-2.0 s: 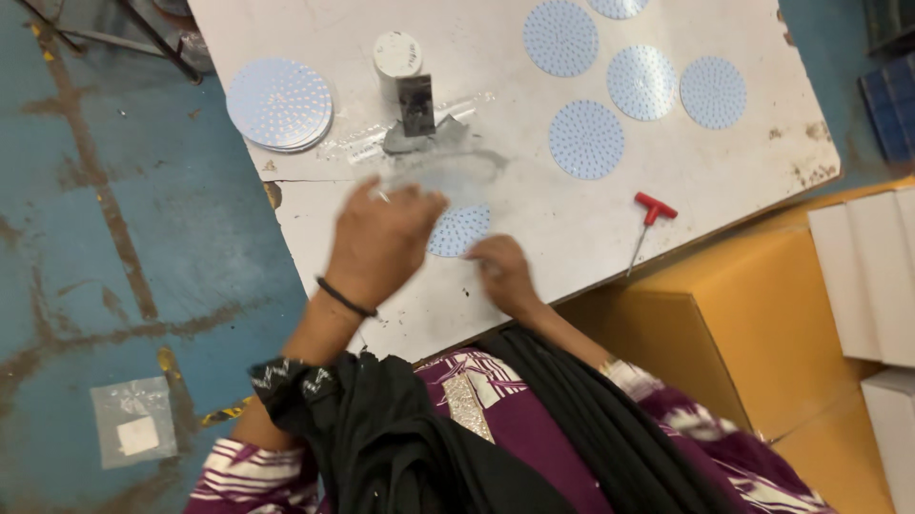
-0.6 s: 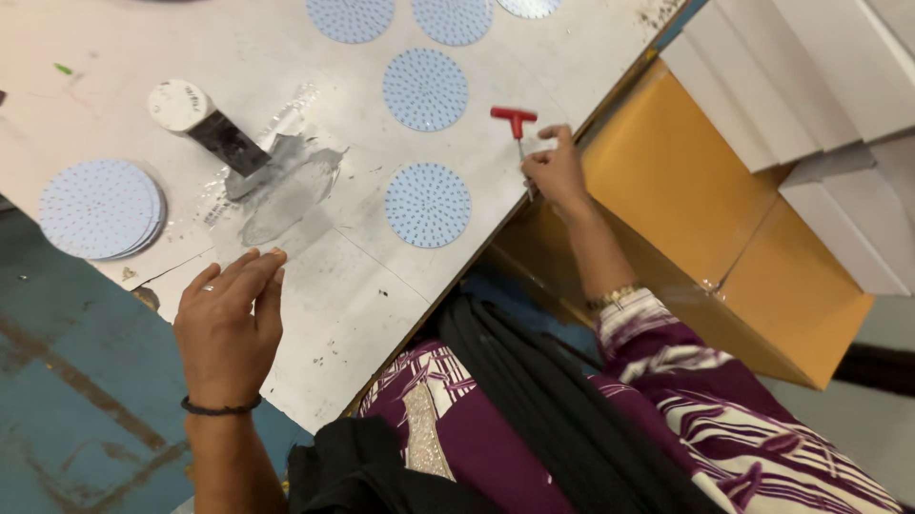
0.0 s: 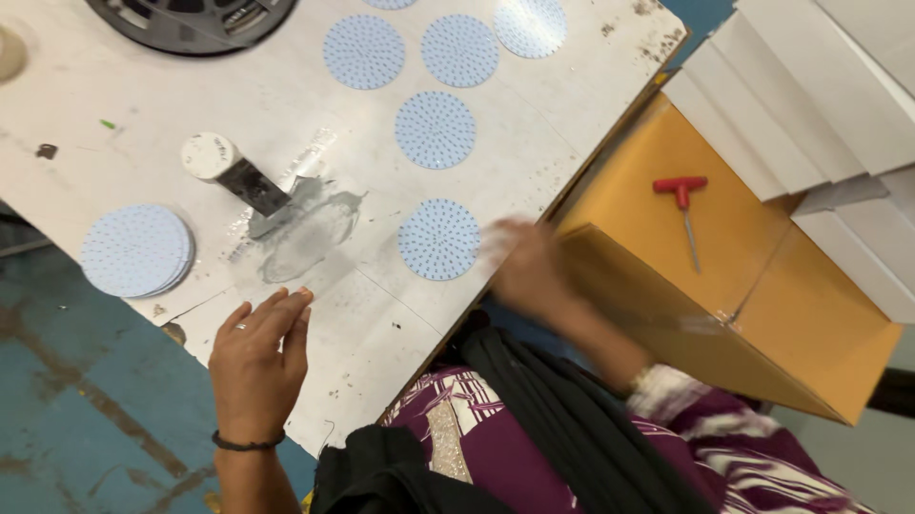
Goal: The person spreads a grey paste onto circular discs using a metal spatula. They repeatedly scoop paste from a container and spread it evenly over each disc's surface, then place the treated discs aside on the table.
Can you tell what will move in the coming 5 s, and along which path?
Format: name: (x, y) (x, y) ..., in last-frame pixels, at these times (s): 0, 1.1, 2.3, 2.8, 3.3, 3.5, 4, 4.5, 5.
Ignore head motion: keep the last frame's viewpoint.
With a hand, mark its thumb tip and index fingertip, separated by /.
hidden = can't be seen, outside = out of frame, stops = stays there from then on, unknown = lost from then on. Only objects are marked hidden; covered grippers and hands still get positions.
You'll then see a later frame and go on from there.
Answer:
pale blue dotted disc: (136, 250) (136, 250) (363, 299) (350, 287) (359, 275) (353, 262) (355, 261) (348, 262) (343, 262)
clear plastic stencil sheet: (307, 246) (299, 234) (287, 252) (312, 257) (339, 258) stops
left hand: (305, 310)/(307, 297) (321, 304)/(320, 279) (315, 333)/(315, 316) (348, 355)/(349, 335) (391, 355)/(379, 329) stops
right hand: (495, 268)/(485, 250) (319, 342)/(294, 324) (400, 303)/(391, 287) (394, 298)/(375, 262) (399, 277)/(387, 242) (399, 267)/(383, 236) (393, 260)/(384, 221) stops

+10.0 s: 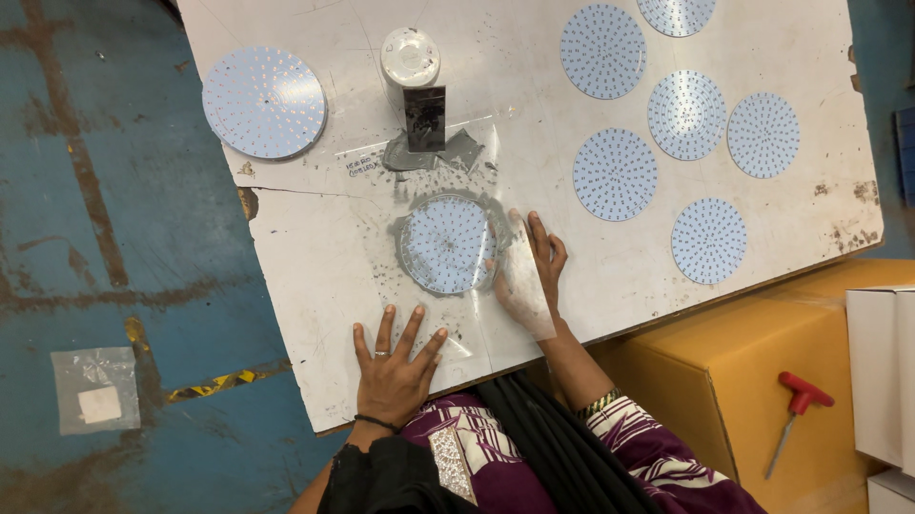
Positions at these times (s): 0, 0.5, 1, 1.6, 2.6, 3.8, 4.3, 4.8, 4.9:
flat dark metal spatula: (425, 119) (425, 119) (425, 119) (451, 112) (436, 156) (408, 214) (447, 288) (410, 250) (430, 271)
right hand: (494, 259)/(507, 225) (513, 267)/(517, 226) (453, 138)/(469, 68) (465, 122)/(457, 114) (449, 155)/(448, 152) (437, 221)/(412, 221) (467, 292)/(440, 288) (427, 245)/(409, 255) (444, 268)/(437, 271)

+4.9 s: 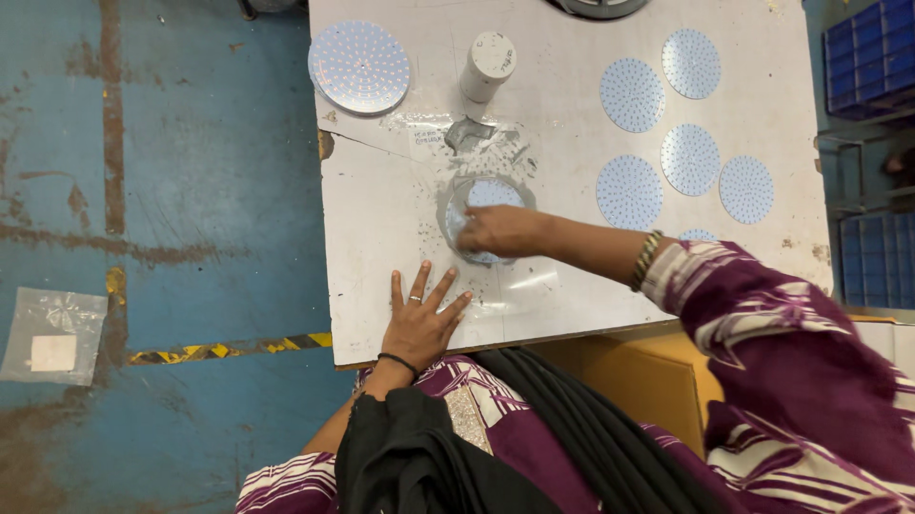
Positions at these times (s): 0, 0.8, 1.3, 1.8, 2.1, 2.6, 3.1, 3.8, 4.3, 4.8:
flat dark metal spatula: (463, 240) (485, 231) (477, 175) (525, 236) (504, 255) (501, 236) (502, 197) (491, 179) (510, 246) (492, 177)
right hand: (474, 241)/(466, 243) (502, 244)/(479, 241) (498, 180)/(475, 186) (539, 241)/(515, 240) (519, 256)/(500, 243) (519, 237)/(492, 240) (521, 201)/(496, 197) (516, 186)/(490, 177) (529, 240)/(504, 235) (521, 184)/(494, 185)

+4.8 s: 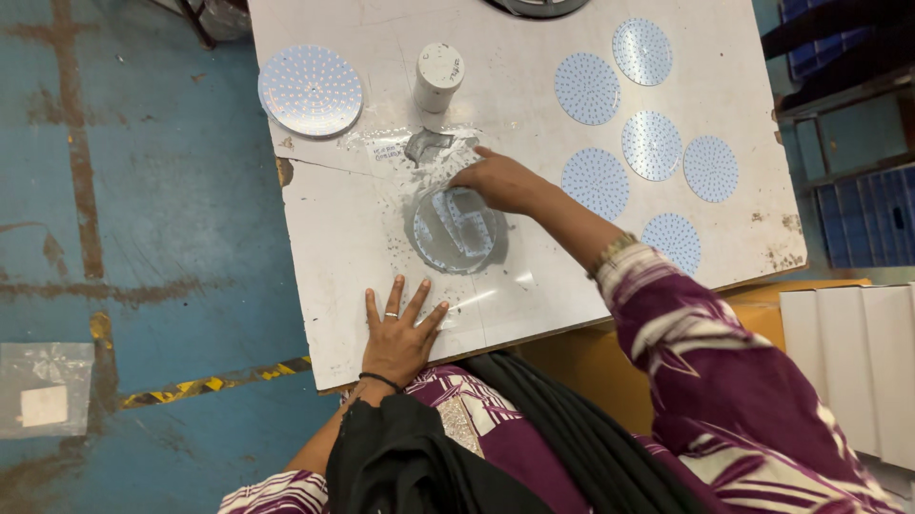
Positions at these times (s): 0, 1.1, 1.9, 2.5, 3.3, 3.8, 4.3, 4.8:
flat dark metal spatula: (455, 184) (447, 179) (466, 270) (490, 209) (444, 191) (481, 225) (489, 247) (442, 234)
right hand: (484, 189)/(458, 192) (468, 180)/(453, 182) (479, 261)/(462, 262) (501, 210)/(489, 217) (459, 187)/(448, 197) (495, 216)/(473, 225) (502, 236)/(489, 238) (458, 215)/(445, 227)

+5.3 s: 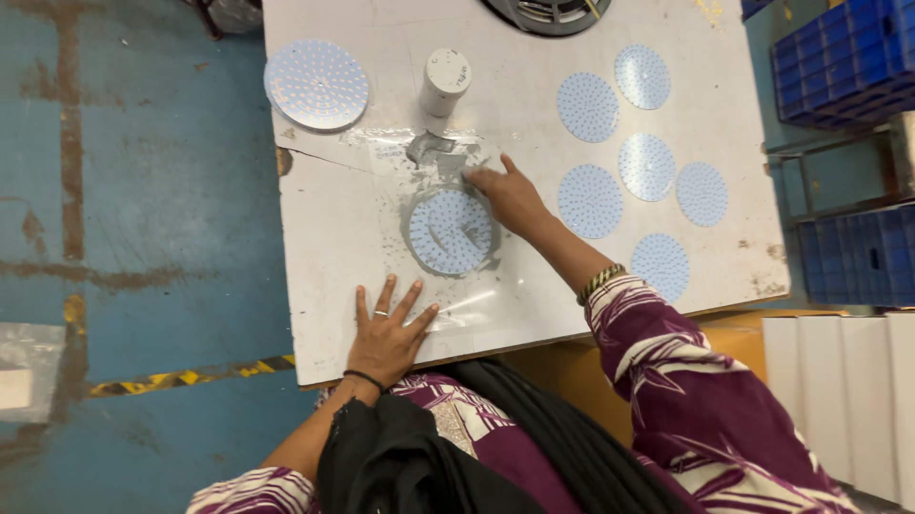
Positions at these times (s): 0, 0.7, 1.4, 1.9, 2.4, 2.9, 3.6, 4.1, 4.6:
pale blue dotted disc: (450, 231) (450, 231) (450, 231) (450, 231) (460, 253) (560, 265) (639, 269) stops
pale blue dotted disc: (316, 84) (316, 84) (316, 84) (316, 84) (316, 84) (316, 84) (316, 84) (362, 175) (443, 290)
clear plastic stencil sheet: (450, 230) (450, 230) (450, 230) (450, 230) (452, 207) (448, 180) (472, 201) (504, 200) (467, 219)
flat dark metal spatula: (472, 181) (493, 261) (472, 192) (485, 118) stops
left hand: (428, 334)/(437, 310) (428, 331)/(437, 307) (434, 331)/(442, 310) (450, 320)/(459, 297) (465, 238)/(476, 219) (442, 214)/(450, 198) (487, 247)/(494, 240) (513, 260)/(515, 253) (464, 277)/(472, 264)
right hand: (492, 197)/(469, 187) (508, 255)/(488, 258) (484, 212)/(468, 192) (482, 129)/(517, 64) (429, 275)/(431, 251) (495, 280)/(488, 255) (301, 228)/(307, 221) (337, 250)/(337, 196) (459, 326)/(457, 311)

